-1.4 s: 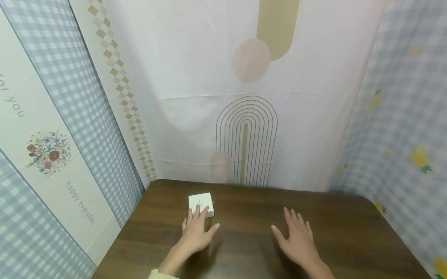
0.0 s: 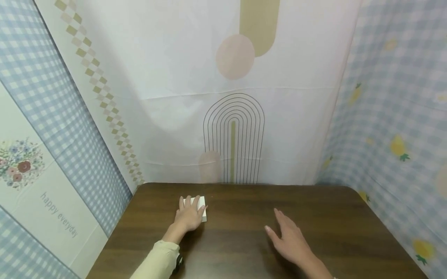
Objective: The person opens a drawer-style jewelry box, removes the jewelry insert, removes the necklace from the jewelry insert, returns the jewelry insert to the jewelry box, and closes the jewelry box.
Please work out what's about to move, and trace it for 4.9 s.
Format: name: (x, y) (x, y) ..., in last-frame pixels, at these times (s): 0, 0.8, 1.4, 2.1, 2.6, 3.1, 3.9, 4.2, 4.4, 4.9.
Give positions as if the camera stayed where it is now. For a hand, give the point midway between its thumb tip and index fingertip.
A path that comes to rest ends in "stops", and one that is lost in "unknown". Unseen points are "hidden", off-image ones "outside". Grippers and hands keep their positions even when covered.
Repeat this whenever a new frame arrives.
white drawer-style jewelry box: (196, 208) (201, 228) (201, 228) (201, 228) (205, 228) stops
left hand: (203, 200) (210, 218) stops
right hand: (272, 217) (248, 231) (217, 228) (216, 228) (224, 230) (232, 229) (234, 225) (237, 214) (236, 214) (228, 217)

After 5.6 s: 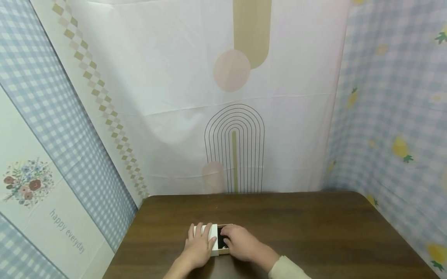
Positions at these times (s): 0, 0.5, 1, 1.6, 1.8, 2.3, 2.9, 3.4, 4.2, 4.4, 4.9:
black square jewelry insert: (221, 237) (221, 237) (221, 237) (221, 237) (221, 236) (222, 236) (225, 234) (232, 226) (258, 209) (261, 211) (261, 216)
silver pendant necklace: hidden hidden hidden hidden hidden (226, 243) (227, 241) (235, 235) (262, 217) (264, 219) (263, 224)
right hand: (224, 237) (226, 239) (228, 239) (227, 236) (226, 233) (224, 228) (228, 220) (239, 214) (268, 196) (270, 198) (269, 203)

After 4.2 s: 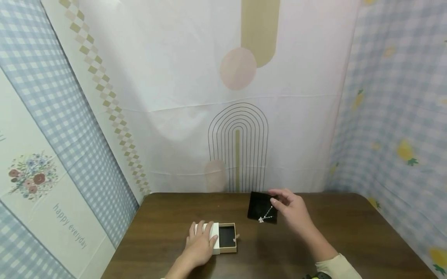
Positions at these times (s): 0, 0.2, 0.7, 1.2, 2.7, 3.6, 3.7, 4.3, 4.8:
black square jewelry insert: (262, 208) (265, 210) (264, 215) (263, 216) (265, 221) (257, 231) (258, 231) (259, 229) (246, 223)
silver pendant necklace: (265, 216) (267, 218) (266, 223) (265, 225) (267, 229) (260, 241) (261, 240) (264, 240) (253, 231)
left hand: (216, 229) (216, 228) (217, 229) (217, 229) (212, 231) (249, 229) (250, 229) (250, 230) (239, 226)
right hand: (271, 195) (273, 198) (272, 202) (271, 204) (273, 209) (264, 218) (264, 217) (264, 216) (272, 211)

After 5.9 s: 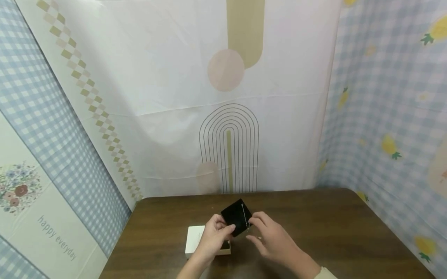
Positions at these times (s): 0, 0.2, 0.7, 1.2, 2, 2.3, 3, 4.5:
silver pendant necklace: (247, 221) (246, 217) (248, 219) (250, 219) (250, 219) (250, 219) (252, 221) (257, 220)
right hand: (249, 230) (248, 228) (251, 227) (254, 226) (255, 220) (256, 219) (260, 216) (274, 211)

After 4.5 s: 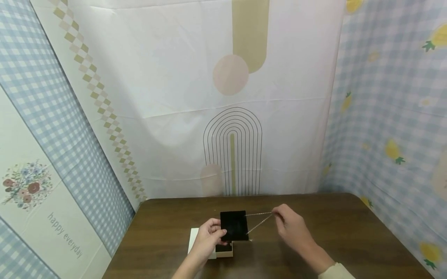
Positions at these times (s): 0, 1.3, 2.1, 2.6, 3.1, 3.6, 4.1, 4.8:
black square jewelry insert: (234, 226) (228, 222) (227, 222) (224, 222) (225, 222) (228, 219) stops
silver pendant necklace: (259, 222) (296, 231) (301, 235) (301, 235) (302, 236) (301, 230) (301, 231) (303, 227)
left hand: (228, 227) (222, 225) (221, 225) (219, 225) (219, 225) (222, 222) stops
right hand: (276, 213) (298, 211) (311, 212) (316, 217) (310, 231) (308, 230) (309, 232) (292, 211)

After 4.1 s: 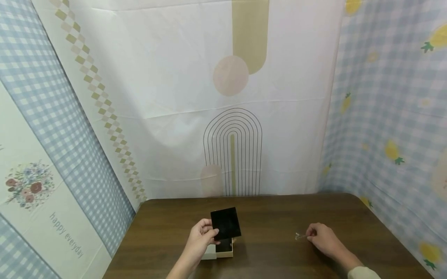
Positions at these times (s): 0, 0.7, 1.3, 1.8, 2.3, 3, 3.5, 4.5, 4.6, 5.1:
white drawer-style jewelry box: (213, 247) (213, 247) (213, 247) (213, 247) (213, 247) (213, 247) (213, 239) (216, 237) (219, 237) (226, 237)
black square jewelry insert: (226, 223) (228, 222) (234, 223) (247, 227) (248, 229) (276, 222) (279, 224) (263, 229) (258, 230) (244, 234)
left hand: (220, 226) (222, 224) (228, 226) (242, 229) (243, 232) (214, 233) (214, 238) (221, 240) (224, 240) (231, 240)
right hand: (308, 236) (292, 215) (270, 223) (257, 220) (258, 222) (285, 216) (288, 218) (273, 224) (268, 225) (252, 228)

